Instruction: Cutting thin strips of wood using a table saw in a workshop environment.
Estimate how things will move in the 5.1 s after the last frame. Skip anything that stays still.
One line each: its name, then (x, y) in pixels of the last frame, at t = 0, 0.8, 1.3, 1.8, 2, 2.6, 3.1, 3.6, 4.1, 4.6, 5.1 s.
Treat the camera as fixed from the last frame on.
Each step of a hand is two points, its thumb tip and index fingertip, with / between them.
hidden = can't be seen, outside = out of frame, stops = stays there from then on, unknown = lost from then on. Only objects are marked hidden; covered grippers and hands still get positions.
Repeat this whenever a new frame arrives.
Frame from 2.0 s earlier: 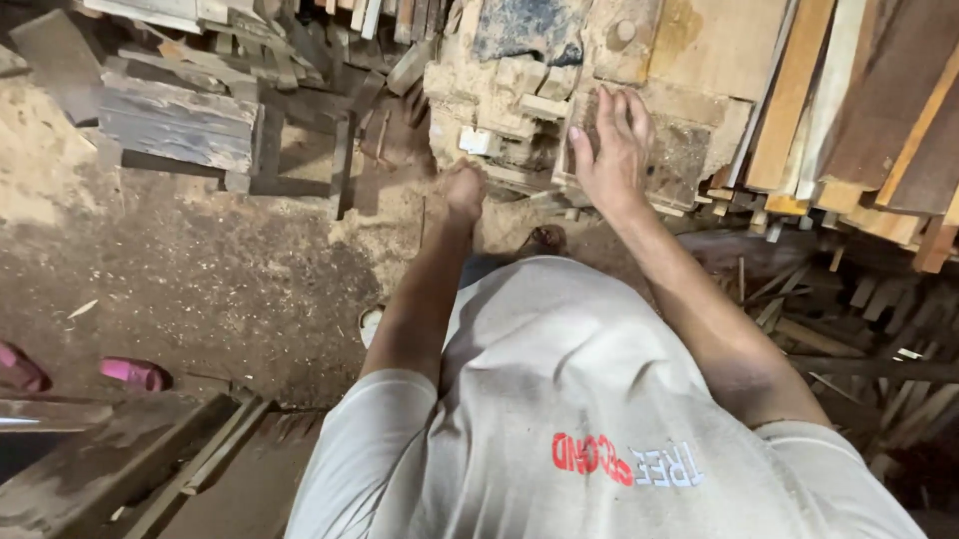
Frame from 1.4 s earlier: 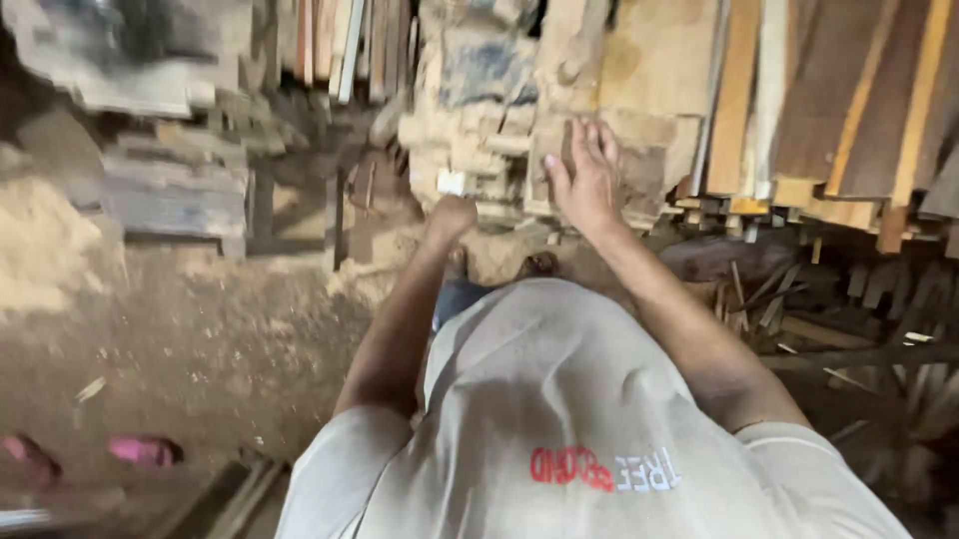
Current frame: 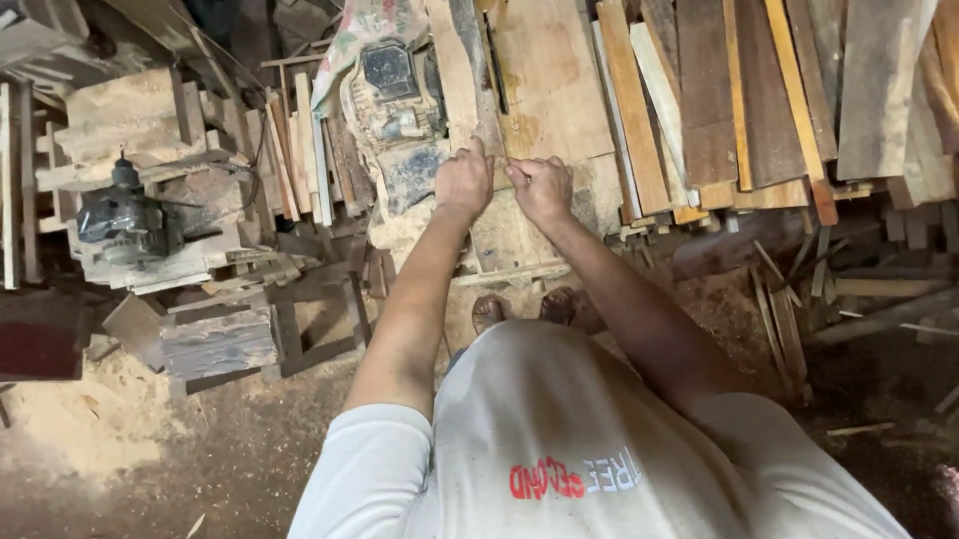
brown wooden strip: (737, 87) (737, 87) (726, 60) (730, 90) (610, 135) (524, 192) (509, 189) (507, 182) (506, 174) (499, 154) (497, 137)
left hand: (495, 160)/(473, 153) (570, 193)/(545, 174) (705, 163)/(671, 150) (685, 143)/(669, 141) (630, 164)/(629, 168) (547, 233)/(529, 238) (556, 295)/(514, 256) (541, 283)/(508, 236) (534, 284)/(517, 269) (530, 255)/(506, 213) (529, 233)/(507, 196)
right hand: (505, 171)/(504, 162) (585, 144)/(587, 135) (731, 125)/(729, 144) (739, 140)/(728, 145) (624, 190)/(623, 194) (520, 175)/(529, 165) (505, 173)/(512, 163) (505, 166)/(509, 157) (502, 157)/(506, 148) (502, 177)/(511, 166) (505, 171)/(509, 163)

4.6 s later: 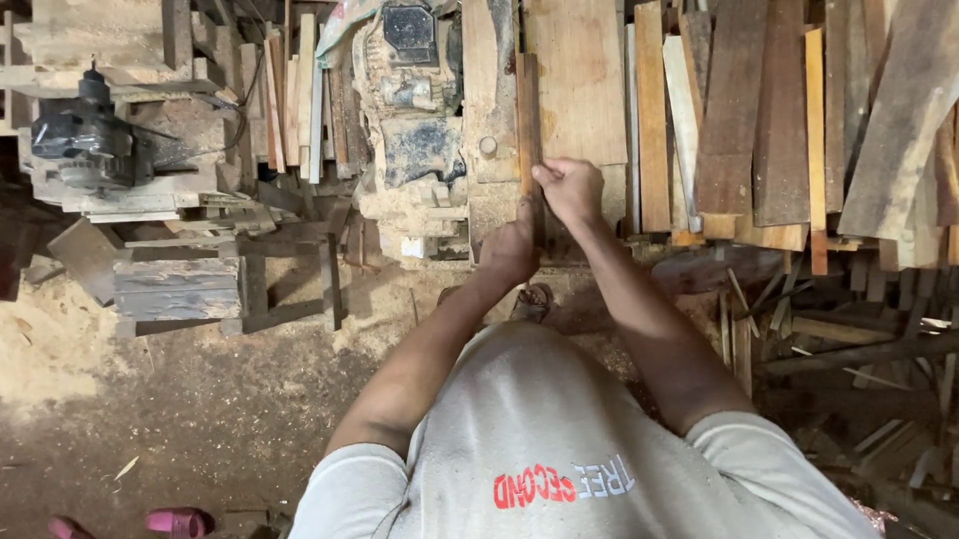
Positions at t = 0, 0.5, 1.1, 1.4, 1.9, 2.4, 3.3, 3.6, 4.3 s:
brown wooden strip: (529, 144) (530, 125) (533, 84) (533, 99) (552, 233) (543, 201) (532, 176) (534, 171) (529, 146)
left hand: (545, 255)/(527, 206) (547, 231)/(531, 189) (549, 196)/(532, 150) (544, 214)/(534, 191) (552, 275)/(553, 296) (549, 287)/(545, 284) (542, 288)/(528, 229) (538, 285)/(527, 224) (537, 256)/(528, 203)
right hand: (529, 169)/(539, 158) (532, 162)/(538, 155) (534, 128)/(538, 122) (535, 146)/(542, 146) (566, 232)/(554, 213) (540, 192)/(549, 183) (531, 168)/(540, 158) (531, 165)/(541, 155) (531, 179)/(542, 171)

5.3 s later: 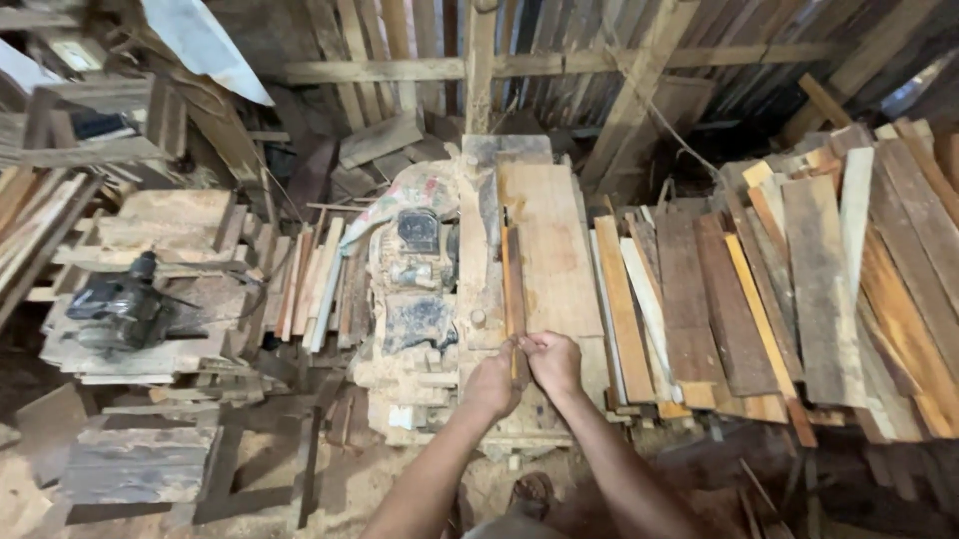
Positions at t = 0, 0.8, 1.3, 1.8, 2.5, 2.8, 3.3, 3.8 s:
brown wooden strip: (514, 296) (511, 274) (507, 269) (510, 269) (572, 358) (561, 340) (529, 374) (530, 379)
thin orange wooden strip: hidden hidden hidden hidden (546, 359) (551, 332) (548, 315) (565, 306)
left hand: (517, 386)/(512, 341) (513, 356)/(509, 324) (511, 350)/(504, 315) (520, 349)/(512, 323) (558, 422)/(554, 426) (559, 409)/(546, 430) (534, 462)/(535, 459) (530, 466)/(531, 460)
right hand: (518, 340)/(522, 336) (516, 321)/(518, 319) (516, 314)/(517, 313) (519, 320)/(522, 321) (568, 405)/(568, 398) (555, 401)/(554, 395) (550, 367)/(552, 378) (524, 365)/(530, 357)

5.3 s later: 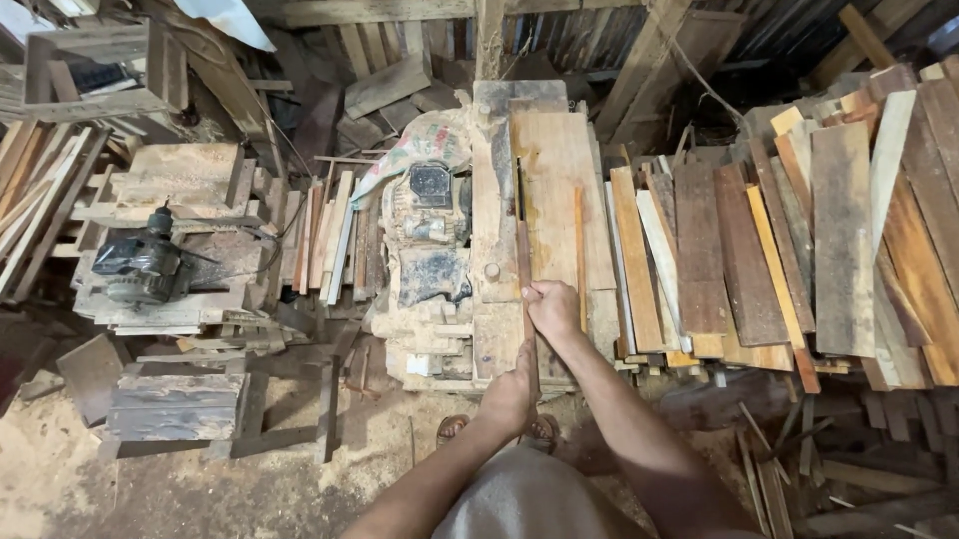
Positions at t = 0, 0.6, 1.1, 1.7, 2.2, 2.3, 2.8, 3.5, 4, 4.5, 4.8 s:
brown wooden strip: (526, 299) (524, 277) (522, 256) (520, 230) (539, 352) (548, 353) (531, 324) (526, 290) (524, 271) (521, 245) (521, 237)
left hand: (539, 402)/(526, 347) (539, 378)/(524, 327) (536, 349)/(525, 313) (534, 326)/(522, 286) (546, 407)/(544, 445) (548, 388)/(549, 412) (550, 415)/(534, 392) (542, 408)/(528, 354) (539, 381)/(528, 331) (539, 348)/(527, 306) (538, 331)/(525, 291)
right hand: (523, 294)/(524, 288) (519, 283)/(523, 278) (525, 302)/(526, 297) (527, 278)/(525, 279) (545, 368)/(539, 341) (544, 352)/(542, 334) (520, 324)/(528, 314) (519, 294)/(523, 287) (523, 314)/(532, 306) (523, 290)/(526, 289) (525, 282)/(527, 280)

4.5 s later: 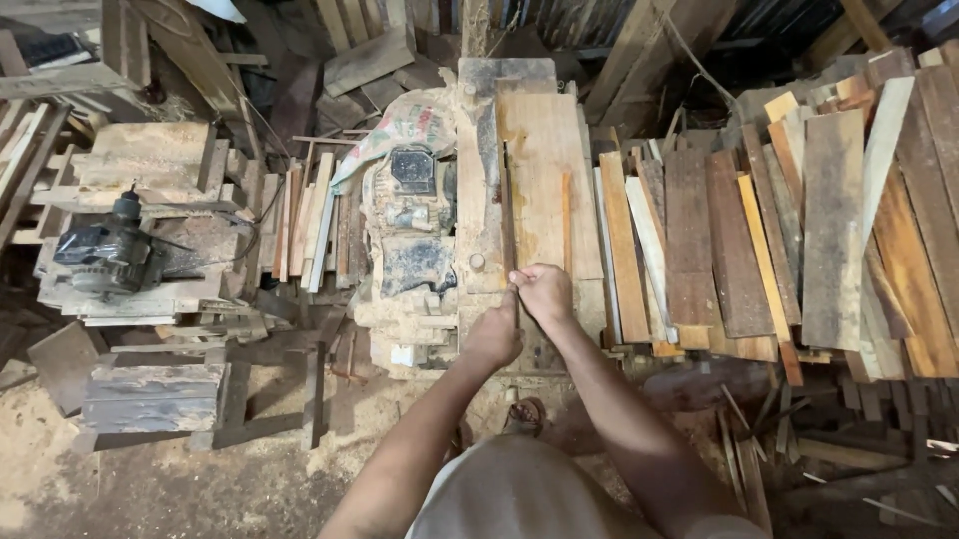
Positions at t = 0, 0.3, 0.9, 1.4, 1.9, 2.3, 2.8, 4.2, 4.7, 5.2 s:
brown wooden strip: (508, 232) (508, 224) (505, 205) (509, 206) (517, 313) (535, 310) (539, 292) (297, 222) (317, 203) hidden
thin orange wooden strip: (566, 237) (566, 237) (566, 237) (566, 237) (566, 237) (566, 237) (570, 267) (298, 215) (301, 193) hidden
thin dark wooden offcut: hidden hidden hidden hidden hidden (611, 235) (573, 244) stops
left hand: (526, 339)/(514, 296) (525, 322)/(512, 281) (522, 298)/(509, 264) (526, 304)/(513, 275) (531, 396)/(529, 397) (535, 384)/(535, 381) (542, 381)/(537, 376) (313, 270)/(316, 272) (333, 265)/(329, 262) (404, 313)/(415, 313)
right hand: (510, 279)/(513, 277) (513, 270)/(514, 268) (514, 247)/(513, 246) (517, 260)/(514, 259) (518, 368)/(532, 359) (585, 294)/(605, 284) (561, 338)/(564, 335) (328, 276)/(333, 273) (324, 248)/(330, 242) (402, 308)/(404, 299)

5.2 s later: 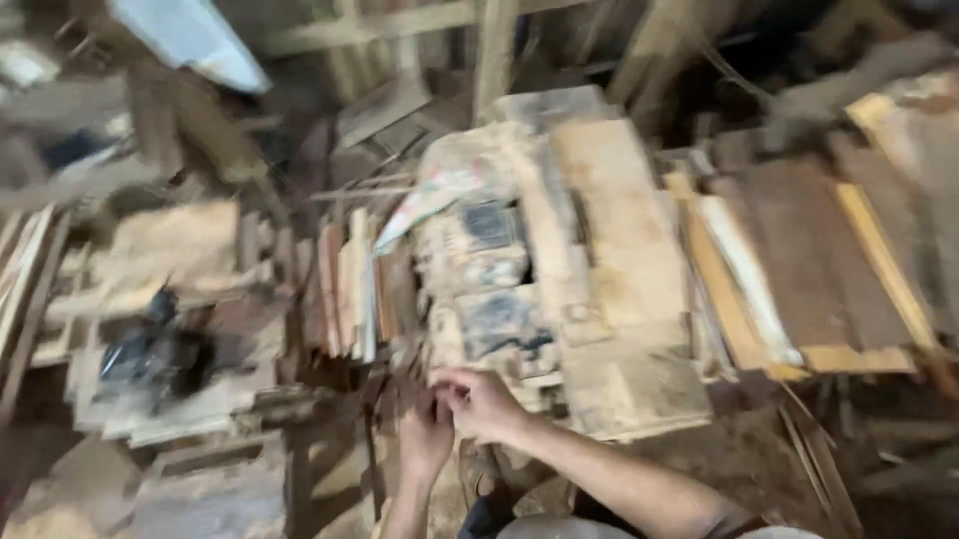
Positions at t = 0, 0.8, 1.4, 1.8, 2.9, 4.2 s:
wide grey-brown plank: (948, 261) (948, 261) (881, 225) (809, 288) (565, 359) (539, 315)
left hand: (442, 396)/(450, 389) (810, 412)/(797, 389) (854, 329)/(833, 311) (764, 334)/(733, 313) (581, 418)/(548, 403) (570, 432)/(529, 374)
right hand: (442, 391)/(436, 376) (835, 346)/(861, 330) (817, 303)/(863, 282) (805, 345)/(759, 342) (543, 337)/(547, 320) (521, 297)/(526, 290)

